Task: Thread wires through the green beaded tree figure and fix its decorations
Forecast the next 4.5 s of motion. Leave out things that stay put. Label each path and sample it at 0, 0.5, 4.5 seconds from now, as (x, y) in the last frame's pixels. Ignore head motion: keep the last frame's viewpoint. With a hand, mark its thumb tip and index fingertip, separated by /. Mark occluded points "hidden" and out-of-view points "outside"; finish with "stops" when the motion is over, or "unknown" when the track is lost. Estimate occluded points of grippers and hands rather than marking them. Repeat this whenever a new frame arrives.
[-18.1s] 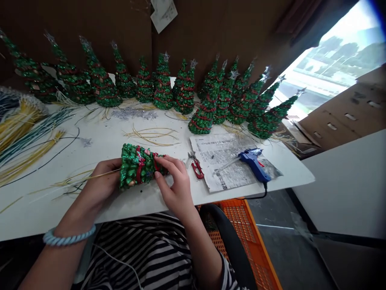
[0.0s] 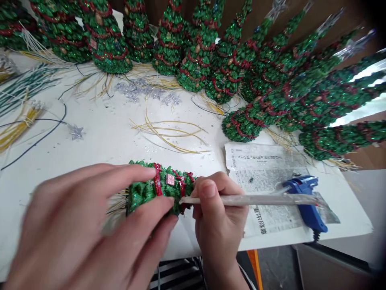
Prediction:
long white wrapped stick tool: (250, 200) (251, 200) (225, 213)
right hand: (199, 177)/(202, 213) (210, 177)/(205, 213) (200, 211)/(187, 203)

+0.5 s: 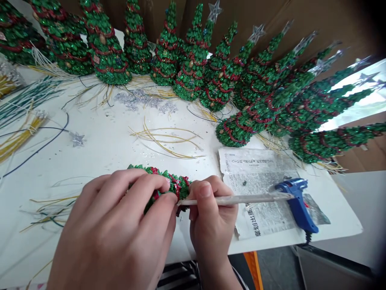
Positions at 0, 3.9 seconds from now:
long white wrapped stick tool: (235, 199) (213, 211)
left hand: (173, 199)/(175, 199) (160, 210)/(165, 173)
right hand: (200, 179)/(197, 213) (192, 210)/(181, 204)

